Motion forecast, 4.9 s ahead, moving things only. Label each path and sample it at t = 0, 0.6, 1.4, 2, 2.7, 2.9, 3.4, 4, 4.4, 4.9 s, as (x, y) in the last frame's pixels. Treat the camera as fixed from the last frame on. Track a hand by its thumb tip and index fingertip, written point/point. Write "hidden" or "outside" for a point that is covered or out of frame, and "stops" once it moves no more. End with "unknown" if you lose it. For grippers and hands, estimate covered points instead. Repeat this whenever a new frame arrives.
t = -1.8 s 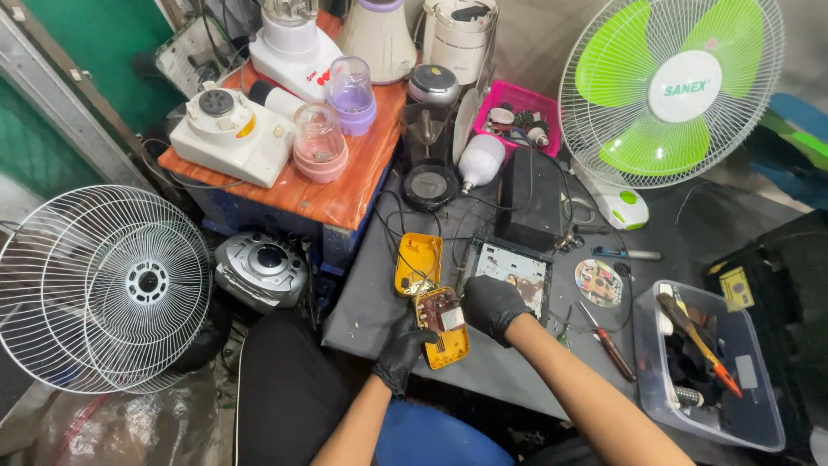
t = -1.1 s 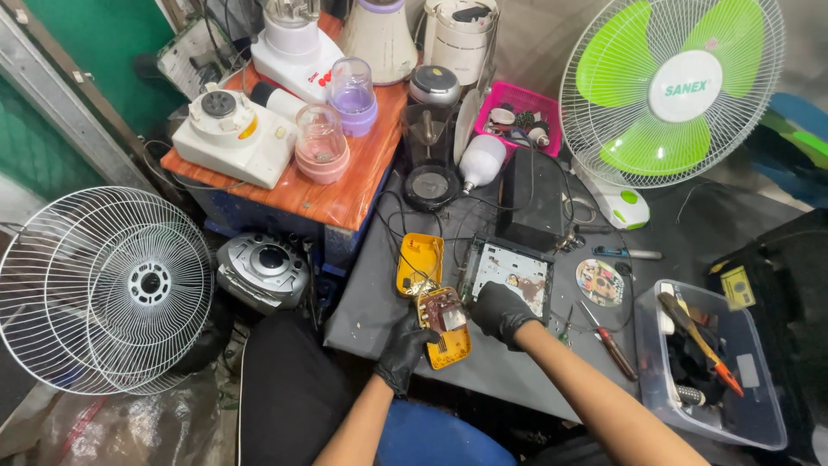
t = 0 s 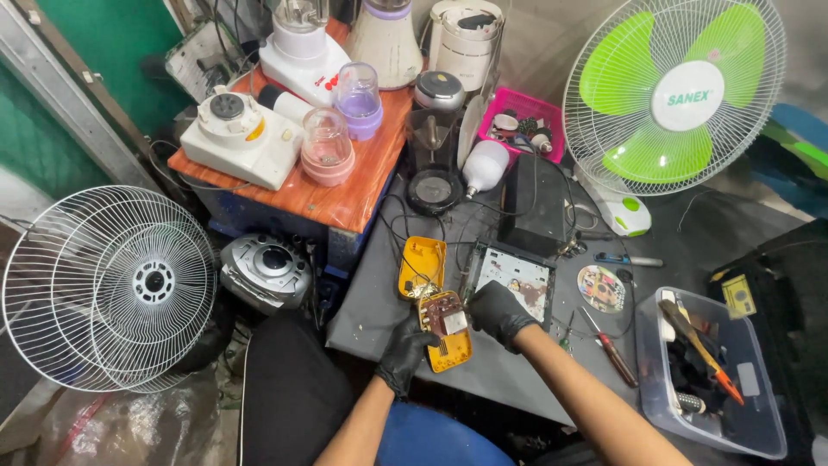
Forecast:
right hand: (471, 320)/(473, 320) (466, 313)/(460, 305) (468, 319)/(476, 321) (475, 304)/(485, 330) (472, 312)/(481, 322) (468, 313)/(477, 316) (471, 310)/(484, 318) (467, 306)/(478, 310) (464, 305)/(480, 313) (464, 313)/(479, 316)

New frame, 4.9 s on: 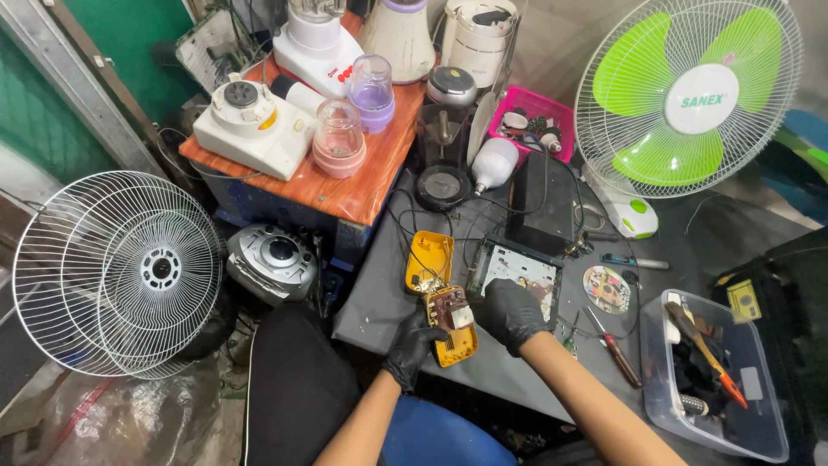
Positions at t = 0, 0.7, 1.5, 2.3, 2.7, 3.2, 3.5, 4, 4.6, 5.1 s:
right hand: (471, 308)/(486, 312) (465, 302)/(486, 310) (476, 302)/(489, 309) (478, 300)/(489, 321) (491, 312)/(484, 313) (485, 309)/(488, 318) (477, 305)/(480, 310) (482, 300)/(478, 311) (479, 301)/(480, 317) (464, 300)/(460, 299)

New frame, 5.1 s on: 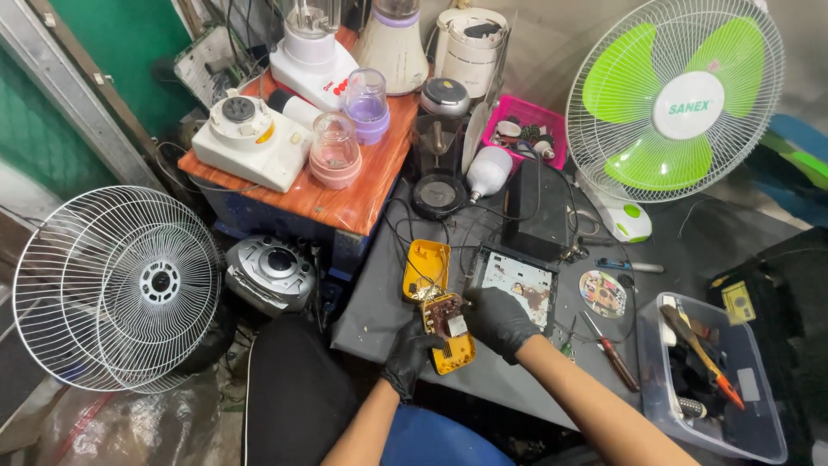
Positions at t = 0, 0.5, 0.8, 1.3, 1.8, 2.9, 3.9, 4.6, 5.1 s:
right hand: (461, 306)/(458, 305) (485, 318)/(483, 326) (460, 307)/(465, 308) (477, 312)/(484, 328) (476, 298)/(470, 310) (478, 311)/(483, 332) (476, 309)/(487, 316) (469, 301)/(487, 324) (466, 301)/(489, 326)

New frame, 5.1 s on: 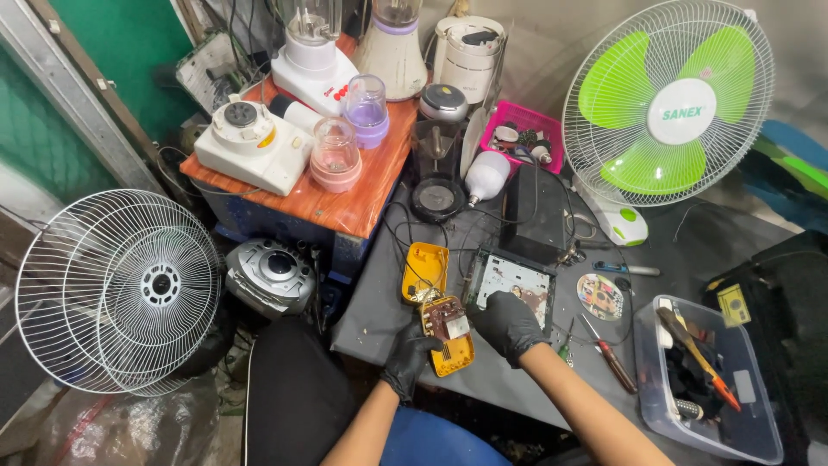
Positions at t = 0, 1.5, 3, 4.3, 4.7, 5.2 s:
screwdriver with dark brown handle: hidden (474, 310) (488, 314) (499, 361) (527, 379) (527, 379)
right hand: (465, 302)/(488, 327) (483, 312)/(480, 321) (496, 324)/(499, 316) (500, 368)/(503, 350) (467, 309)/(456, 320) (461, 307)/(458, 321)

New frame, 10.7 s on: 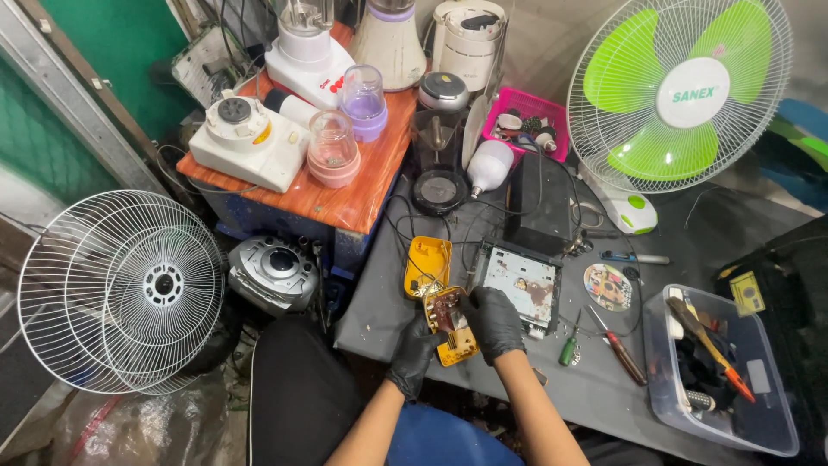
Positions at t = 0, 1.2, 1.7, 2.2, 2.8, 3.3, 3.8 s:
right hand: (459, 295)/(473, 317) (525, 329)/(525, 325) (527, 349)/(523, 340) (530, 350)/(525, 339) (487, 342)/(499, 325) (456, 322)/(472, 302) (463, 322)/(480, 300)

